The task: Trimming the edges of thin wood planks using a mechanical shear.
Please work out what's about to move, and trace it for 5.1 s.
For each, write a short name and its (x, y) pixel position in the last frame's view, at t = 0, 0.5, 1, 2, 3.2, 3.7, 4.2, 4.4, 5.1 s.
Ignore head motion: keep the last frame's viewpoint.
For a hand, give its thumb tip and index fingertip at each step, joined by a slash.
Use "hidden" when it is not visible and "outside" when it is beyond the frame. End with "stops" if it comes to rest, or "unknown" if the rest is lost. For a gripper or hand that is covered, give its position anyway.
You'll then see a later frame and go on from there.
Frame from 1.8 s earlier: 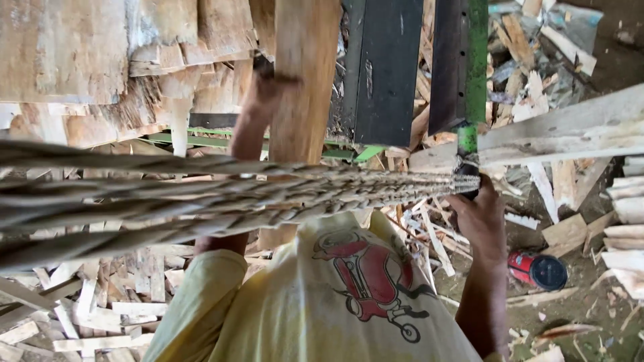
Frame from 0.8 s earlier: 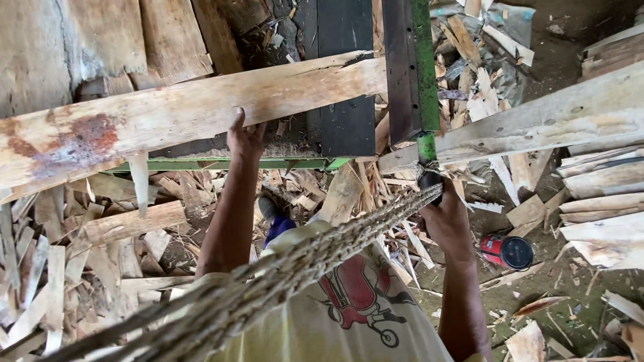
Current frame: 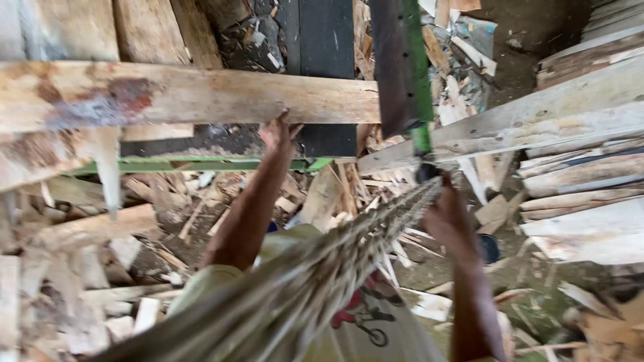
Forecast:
thin wood plank with red stain: (171, 96) (159, 106) (137, 130) outside hidden hidden hidden hidden hidden
green shear blade lever with black handle: (402, 60) (379, 55) outside hidden outside stops
wide wood sheet with dark knot: (65, 28) (65, 28) (65, 28) (65, 28) (9, 18) outside outside (36, 27) (97, 58)
left hand: (286, 111)/(277, 109) (281, 109)/(279, 108) (249, 144)/(254, 146) outside (30, 157)/(25, 157) outside outside (48, 207)/(63, 209) (65, 206)/(62, 210)
right hand: (428, 201)/(433, 178) (376, 197)/(386, 186) (424, 199)/(421, 192) (178, 224)/(168, 193) unknown

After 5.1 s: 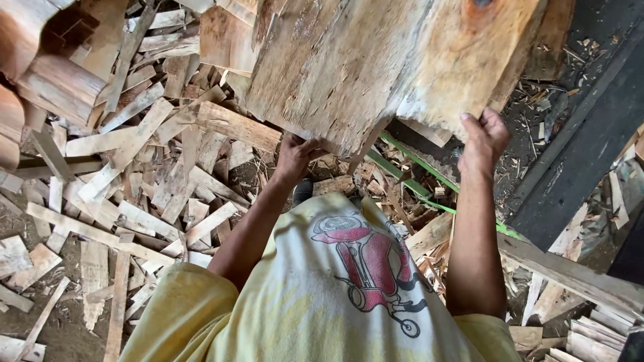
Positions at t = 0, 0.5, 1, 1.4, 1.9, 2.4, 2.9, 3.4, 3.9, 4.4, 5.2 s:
green shear blade lever with black handle: (632, 251) (632, 251) (632, 251) (632, 251) (632, 251) (632, 251) (632, 251) (632, 251) outside outside outside
narrow tan wood plank: (367, 45) (383, 50) (390, 31) (417, 65) (430, 91) (500, 183) (571, 218) (567, 227) (641, 225) outside (613, 195)
wide wood sheet with dark knot: (428, 40) (432, 39) (451, 27) outside stops
left hand: (317, 138)/(311, 138) (328, 136)/(326, 140) (321, 147)/(323, 152) (325, 149)/(342, 161) (364, 208)/(350, 190) (435, 288)/(430, 252) (450, 285)/(452, 274) (442, 289)/(442, 285) (514, 280)/(508, 243) (513, 266)/(500, 238) (520, 238)/(509, 220)
right hand: (463, 113)/(471, 106) (368, 149)/(369, 124) (392, 141)/(394, 135) (406, 232)/(408, 223) (430, 243)/(428, 219) (464, 308)/(477, 284) (483, 309)/(487, 297) (523, 347)/(525, 335) outside outside outside/(593, 355)

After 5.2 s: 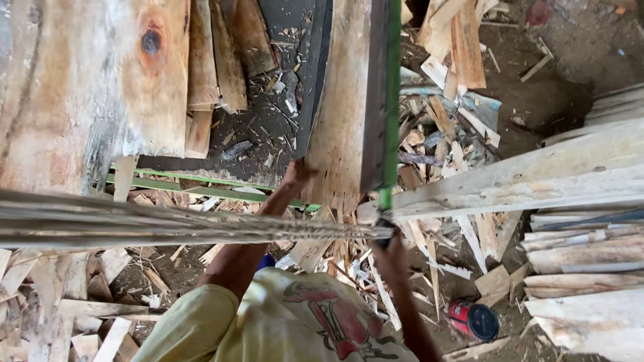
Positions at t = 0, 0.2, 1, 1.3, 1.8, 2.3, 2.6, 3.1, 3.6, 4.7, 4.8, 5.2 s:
green shear blade lever with black handle: (382, 96) (375, 95) (383, 86) (380, 78) (382, 82) (382, 82) (387, 84) (385, 82) (383, 83) (403, 88) (395, 81) (393, 84)
narrow tan wood plank: (344, 101) (342, 96) (317, 101) (313, 92) (318, 89) (280, 116) (287, 113) (330, 122) (313, 116) (345, 124) (316, 117) (297, 122)
left hand: (319, 170)/(309, 162) (317, 170)/(310, 160) (329, 203)/(312, 177) (310, 192)/(301, 169) (289, 154)/(289, 145) (251, 205)/(258, 197) (253, 173)/(267, 177) (311, 180)/(302, 181) (300, 179)/(305, 161) (292, 221)/(301, 218) (249, 202)/(266, 178) (282, 208)/(284, 185)
right hand: (371, 239)/(385, 223) (354, 239)/(367, 227) (370, 235)/(382, 221) (370, 234)/(381, 220) (368, 235)/(382, 222) (369, 235)/(382, 220) (373, 235)/(385, 222) (370, 238)/(385, 222) (370, 238)/(384, 223) (385, 234)/(393, 218) stops

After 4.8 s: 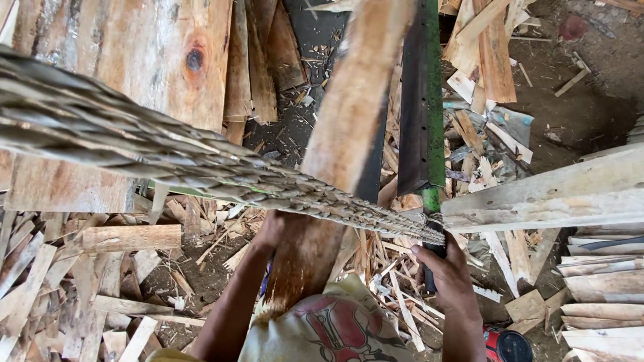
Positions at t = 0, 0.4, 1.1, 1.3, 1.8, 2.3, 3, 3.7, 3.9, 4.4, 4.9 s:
green shear blade lever with black handle: (422, 96) (420, 98) (422, 95) (422, 94) (420, 94) (426, 97) (419, 107) (409, 110) (417, 109) (411, 121) (409, 124)
narrow tan wood plank: (344, 131) (324, 135) (342, 131) (336, 131) (342, 129) (364, 130) (376, 113) (372, 113) (370, 111) (372, 117) (375, 117)
left hand: (279, 212)/(294, 189) (308, 218)/(310, 196) (280, 207)/(293, 202) (283, 202)/(297, 202) (324, 224)/(327, 218) (334, 206)/(345, 203) (363, 195)/(360, 183) (361, 163)/(357, 154) (359, 167)/(357, 150) (366, 154)/(357, 143) (365, 150)/(361, 135)
right hand: (415, 247)/(423, 232) (412, 247)/(422, 228) (411, 249)/(417, 227) (412, 249)/(420, 225) (418, 247)/(422, 231) (420, 248)/(425, 233) (398, 250)/(406, 237) (387, 235)/(400, 227) (406, 237)/(416, 220) (399, 241)/(411, 232) (395, 237)/(406, 228)

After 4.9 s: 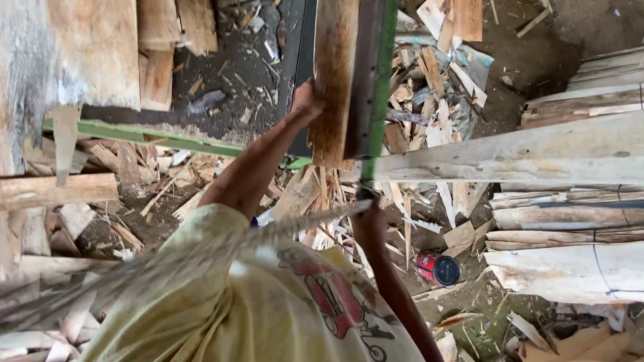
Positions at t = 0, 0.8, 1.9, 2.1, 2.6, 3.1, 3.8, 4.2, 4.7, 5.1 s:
green shear blade lever with black handle: (372, 70) (380, 52) (391, 55) (398, 57) (392, 88) (384, 99) (362, 85) (381, 54) (372, 17) (390, 19)
narrow tan wood plank: (333, 60) (268, 77) (160, 115) (104, 153) (115, 116) (96, 64) (78, 46) outside (180, 25) (217, 75)
left hand: (323, 103)/(316, 84) (238, 176)/(233, 160) (113, 233)/(108, 208) (76, 190)/(88, 169) (49, 155)/(14, 146) outside outside/(6, 32) (62, 12)/(73, 19) (168, 80)/(184, 74) (247, 205)/(249, 202)
right hand: (355, 206)/(368, 194) (365, 224)/(380, 205) (374, 225)/(390, 206) (375, 227)/(390, 209) (372, 235)/(388, 212) (376, 242)/(379, 231) (345, 234)/(359, 225) (369, 233)/(377, 222) (362, 230)/(376, 228) (377, 227)/(388, 229)

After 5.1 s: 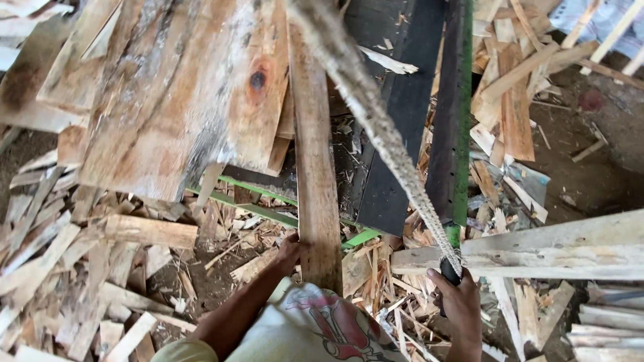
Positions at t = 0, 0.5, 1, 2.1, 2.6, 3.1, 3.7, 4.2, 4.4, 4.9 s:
green shear blade lever with black handle: (451, 116) (448, 125) (465, 114) stops
narrow tan wood plank: (314, 136) (320, 126) (170, 140) hidden hidden hidden hidden hidden hidden hidden
wide wood sheet with dark knot: (191, 85) (191, 85) (191, 85) (176, 79) (187, 88) (188, 91) (201, 83) (285, 95) (269, 75) (318, 119)
left hand: (311, 239)/(312, 238) (309, 232)/(306, 216) (204, 201)/(195, 188) (106, 170)/(83, 155) (88, 169)/(87, 165) (91, 199)/(92, 200) (138, 217)/(142, 208) (281, 221)/(294, 205) (232, 203)/(267, 204) (278, 234)/(283, 230)
right hand: (431, 271)/(440, 277) (441, 268)/(447, 266) (376, 278)/(376, 271) (246, 217)/(249, 214) (261, 175)/(279, 166) (249, 176)/(281, 177) (247, 143)/(275, 141) (217, 75)/(234, 73) (171, 123)/(197, 109) (327, 236)/(347, 227)

